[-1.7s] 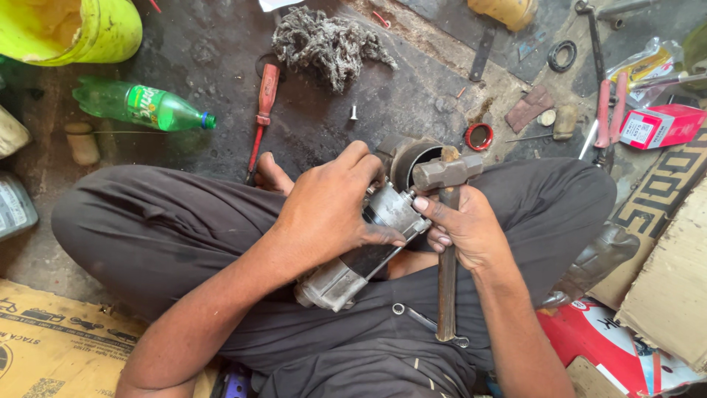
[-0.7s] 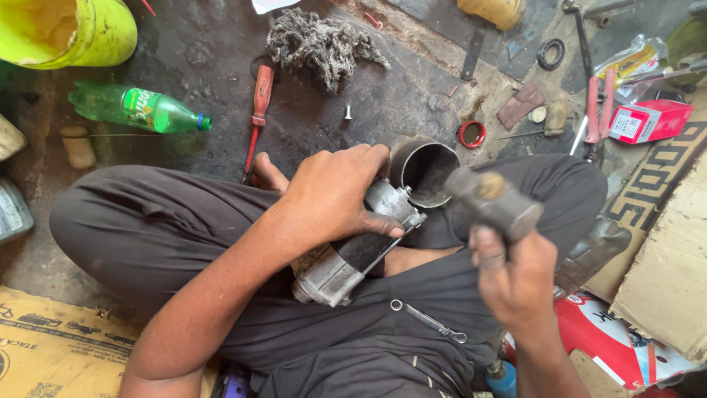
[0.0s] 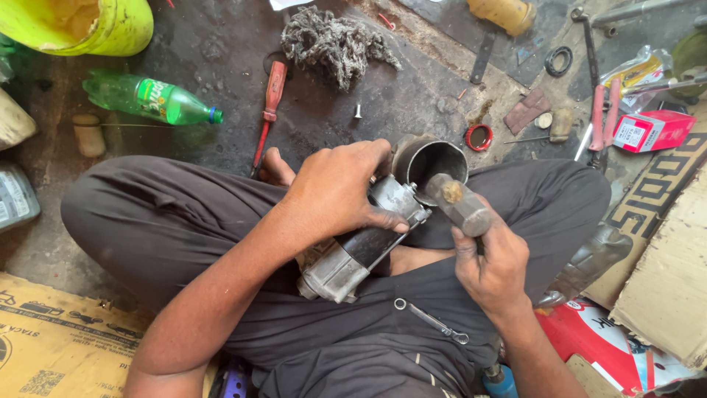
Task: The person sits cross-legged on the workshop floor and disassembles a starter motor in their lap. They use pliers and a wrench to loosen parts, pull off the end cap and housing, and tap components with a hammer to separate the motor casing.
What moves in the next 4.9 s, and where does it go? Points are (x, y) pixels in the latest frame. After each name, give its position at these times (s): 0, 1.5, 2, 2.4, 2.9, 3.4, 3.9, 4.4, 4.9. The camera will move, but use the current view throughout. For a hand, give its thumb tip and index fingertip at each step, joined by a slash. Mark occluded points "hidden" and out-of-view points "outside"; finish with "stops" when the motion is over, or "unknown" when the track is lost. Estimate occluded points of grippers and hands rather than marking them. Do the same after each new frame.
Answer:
black and silver starter motor: (360, 243) (360, 242) (362, 243) (360, 241) (360, 245) (398, 288) (395, 306) (386, 319) (340, 337)
wooden-handled hammer: (464, 214) (463, 208) (464, 213) (635, 281) (521, 229) (481, 320) (501, 329) stops
left hand: (403, 229)/(377, 170) (397, 226)/(370, 169) (397, 228)/(371, 172) (398, 227)/(371, 170) (399, 233)/(375, 177) (398, 338)/(399, 294) (409, 356)/(414, 335) (393, 365)/(394, 363) (343, 377)/(310, 386)
right hand: (451, 222)/(465, 200) (458, 235)/(482, 205) (458, 226)/(467, 208) (481, 238)/(492, 213) (511, 246)/(521, 231) (485, 334)/(500, 311) (432, 326)/(428, 300) (419, 355)/(425, 326) (364, 382)/(392, 337)

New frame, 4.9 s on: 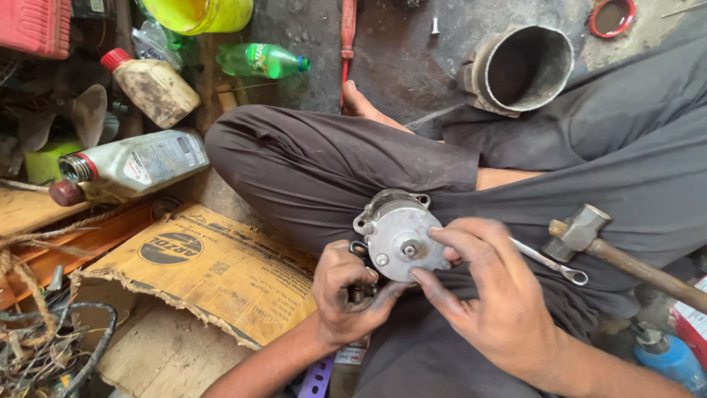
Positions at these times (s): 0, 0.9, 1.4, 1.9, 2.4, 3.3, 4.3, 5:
black and silver starter motor: (395, 235) (415, 252) (427, 247) (419, 265) (414, 266) (422, 261) (427, 265) (432, 265)
wooden-handled hammer: (627, 263) (627, 263) (627, 263) outside (552, 222) outside (650, 282) (650, 282)
left hand: (409, 281)/(367, 273) (415, 286)/(375, 226) (441, 302)/(468, 225) (423, 320)/(455, 252) (420, 316)/(454, 244) (428, 309)/(458, 241) (440, 309)/(464, 242) (442, 311)/(469, 245)
right hand: (416, 275)/(437, 229) (461, 269)/(438, 189) (591, 254)/(615, 228) (686, 272)/(697, 248) (552, 233)/(542, 236) (643, 251)/(660, 231) (453, 296)/(455, 274) (462, 297)/(471, 280)

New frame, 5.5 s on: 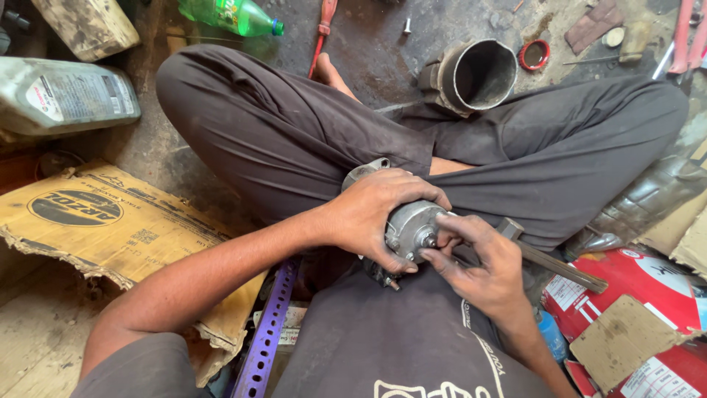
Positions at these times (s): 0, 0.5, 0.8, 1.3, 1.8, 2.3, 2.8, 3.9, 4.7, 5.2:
black and silver starter motor: (402, 226) (392, 173) (405, 148) (409, 142) (413, 139) (412, 143) (407, 137) stops
left hand: (409, 269)/(442, 206) (406, 182)/(442, 137) (437, 95)/(449, 95) (436, 56)/(461, 104) (429, 56)/(463, 103) (438, 52)/(468, 93) (428, 29)/(436, 62) (409, 90)/(441, 90) (419, 93)/(449, 88) (417, 94)/(447, 88)
right hand: (423, 253)/(439, 218) (437, 168)/(452, 141) (426, 150)/(467, 108) (435, 137)/(465, 113) (436, 123)/(468, 95) (439, 126)/(465, 100) (427, 121)/(465, 93) (434, 125)/(460, 99) (443, 130)/(466, 104) (440, 130)/(462, 105)

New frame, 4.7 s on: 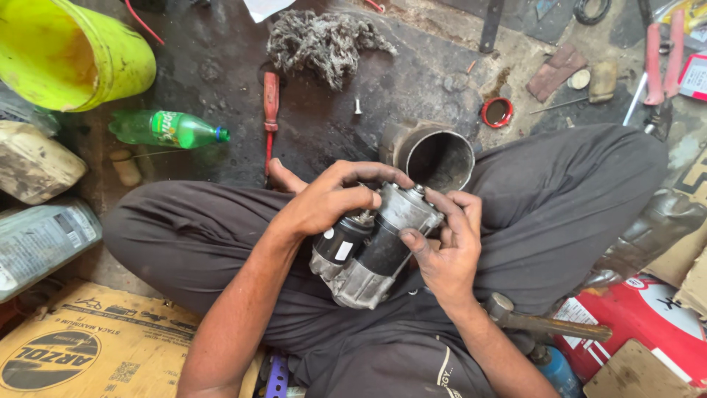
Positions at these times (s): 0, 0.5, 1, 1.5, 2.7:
wooden-handled hammer: (539, 324) (539, 324) (539, 324) (539, 324) (449, 205)
left hand: (371, 205)/(405, 186) (371, 204)/(403, 186) (374, 197)/(394, 179) (373, 190)/(385, 174) (375, 186)/(367, 183)
right hand: (404, 236)/(427, 194) (401, 234)/(423, 195) (398, 231)/(422, 193) (505, 282)/(513, 256) (445, 212)/(448, 186)

